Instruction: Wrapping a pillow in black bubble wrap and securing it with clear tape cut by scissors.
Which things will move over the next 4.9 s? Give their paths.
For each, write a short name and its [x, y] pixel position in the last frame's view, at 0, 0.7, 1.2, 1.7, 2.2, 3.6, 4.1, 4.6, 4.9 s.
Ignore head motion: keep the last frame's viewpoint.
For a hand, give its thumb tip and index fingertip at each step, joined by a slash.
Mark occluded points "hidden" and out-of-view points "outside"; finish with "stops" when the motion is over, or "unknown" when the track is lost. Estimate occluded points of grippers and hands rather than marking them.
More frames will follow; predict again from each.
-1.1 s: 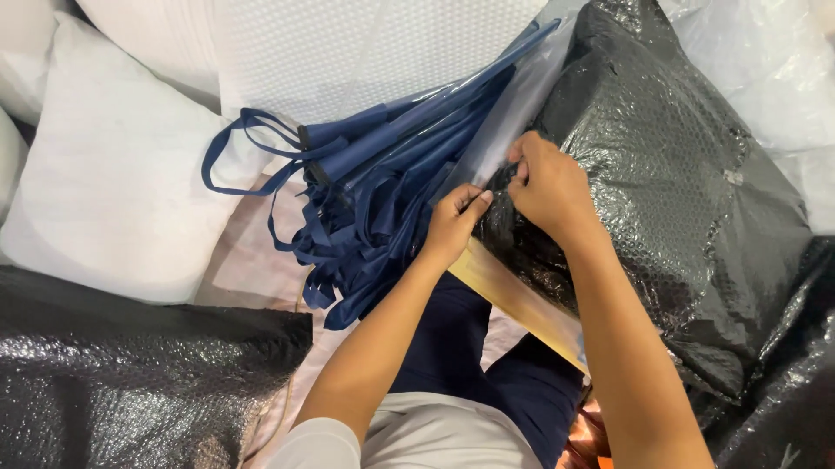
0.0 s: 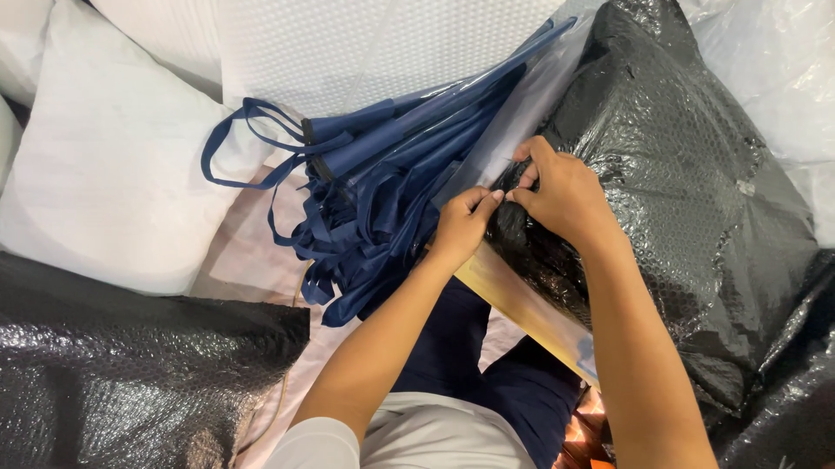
left hand: [498, 198]/[501, 207] [503, 199]/[498, 202] [503, 199]/[497, 201] [502, 199]/[496, 201] [504, 198]/[498, 202] [506, 197]/[496, 189] [500, 201]/[509, 198] stops
right hand: [521, 198]/[524, 162] [515, 193]/[523, 160] [515, 171]/[523, 160] [510, 188]/[517, 178] [517, 182]/[523, 178] [525, 183]/[529, 178] [519, 183]/[531, 177] [514, 185]/[527, 168] [501, 185]/[531, 153]

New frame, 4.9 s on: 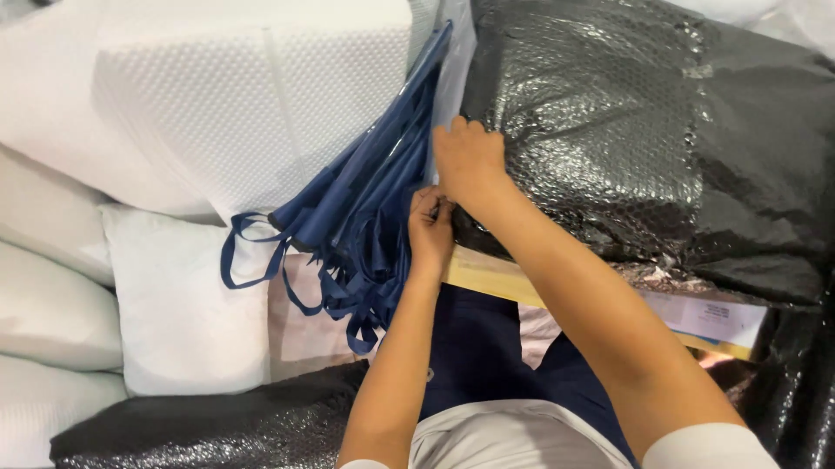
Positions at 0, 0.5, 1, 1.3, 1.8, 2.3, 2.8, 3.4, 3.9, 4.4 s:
pillow wrapped in black bubble wrap: [639, 141] [639, 141] [639, 141] [639, 141] [652, 179] [625, 190] [603, 202] [607, 222] [585, 173] [621, 215]
left hand: [451, 200]/[455, 193] [465, 204]/[468, 179] [499, 244]/[475, 193] [500, 241]/[475, 198] [485, 197]/[476, 184] [433, 207]/[406, 186] [509, 285]/[449, 277] [542, 312]/[515, 277] [495, 182]/[460, 172] [633, 49]/[603, 67]
right hand: [448, 184]/[453, 144] [587, 308]/[598, 297] [731, 323]/[772, 315] [754, 308]/[800, 295] [789, 310]/[792, 293] [776, 318]/[788, 306] [731, 140]/[747, 123] [726, 123]/[715, 134] [764, 165]/[739, 177] [733, 311]/[721, 322]

